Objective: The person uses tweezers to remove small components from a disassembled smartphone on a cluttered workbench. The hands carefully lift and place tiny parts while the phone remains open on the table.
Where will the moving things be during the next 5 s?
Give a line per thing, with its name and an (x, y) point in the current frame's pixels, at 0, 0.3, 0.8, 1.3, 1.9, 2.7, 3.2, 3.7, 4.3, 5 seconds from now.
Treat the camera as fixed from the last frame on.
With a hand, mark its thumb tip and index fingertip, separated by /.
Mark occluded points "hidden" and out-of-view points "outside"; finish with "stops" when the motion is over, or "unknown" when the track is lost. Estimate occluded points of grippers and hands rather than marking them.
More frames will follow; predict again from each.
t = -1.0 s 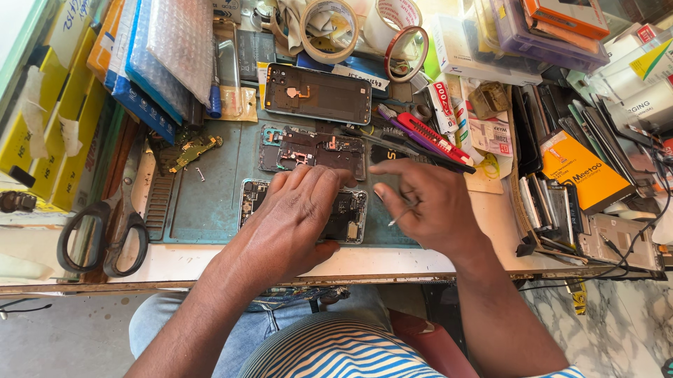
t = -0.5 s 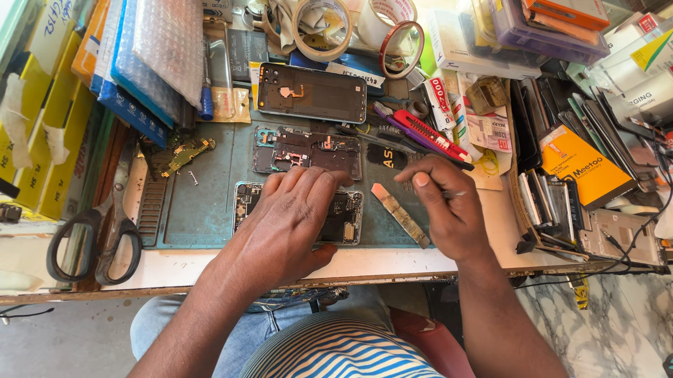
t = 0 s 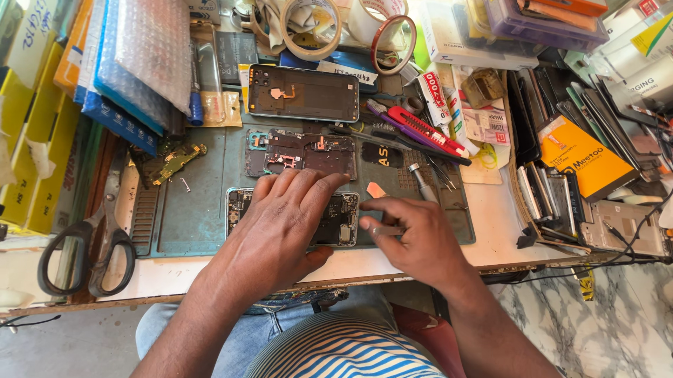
open smartphone with exposed red-labeled battery: (292, 218) (292, 218) (293, 215) (295, 211) (295, 217) (331, 221) (306, 360) (296, 376) outside outside
metal tweezers: (379, 233) (376, 238) (372, 252) (376, 250) (385, 238) (405, 234) (374, 290) (341, 367) (343, 352) (358, 326)
left hand: (325, 254)/(338, 175) (325, 253)/(344, 166) (335, 251)/(341, 164) (341, 250)/(339, 163) (314, 258)/(352, 174) (349, 266)/(317, 173) (216, 319)/(303, 267) (236, 324)/(291, 284) (241, 318)/(292, 286) (251, 312)/(302, 295)
right hand: (365, 224)/(366, 206) (355, 233)/(362, 216) (354, 230)/(362, 210) (355, 230)/(363, 211) (357, 230)/(360, 214) (357, 228)/(349, 204) (334, 317)/(315, 294) outside/(295, 315) (306, 347)/(302, 323) (326, 340)/(316, 322)

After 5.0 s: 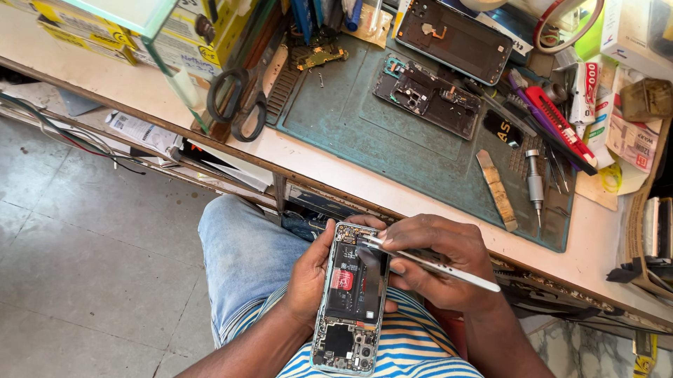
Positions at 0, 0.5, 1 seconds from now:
left hand: (327, 218)/(377, 224) (335, 221)/(387, 230) (334, 221)/(388, 233)
right hand: (394, 265)/(391, 245) (390, 270)/(390, 251) (390, 275)/(390, 259)

